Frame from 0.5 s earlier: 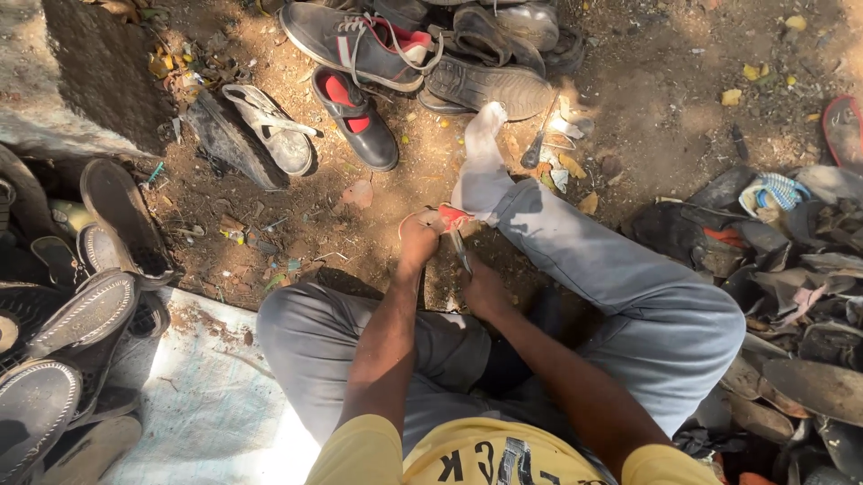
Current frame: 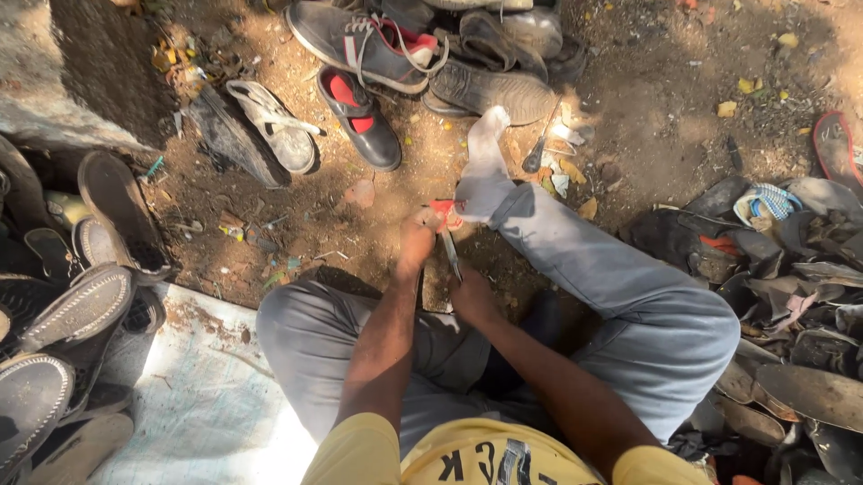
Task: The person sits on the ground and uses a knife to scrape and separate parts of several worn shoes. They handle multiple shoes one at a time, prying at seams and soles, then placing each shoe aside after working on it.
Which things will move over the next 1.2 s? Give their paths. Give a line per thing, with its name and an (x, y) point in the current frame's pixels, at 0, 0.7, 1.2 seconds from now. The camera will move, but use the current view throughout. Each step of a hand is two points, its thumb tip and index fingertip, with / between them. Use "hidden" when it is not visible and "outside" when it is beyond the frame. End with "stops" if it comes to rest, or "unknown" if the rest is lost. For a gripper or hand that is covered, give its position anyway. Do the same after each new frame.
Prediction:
right hand: (450, 280)/(453, 265) (466, 284)/(471, 258) (462, 268)/(464, 249)

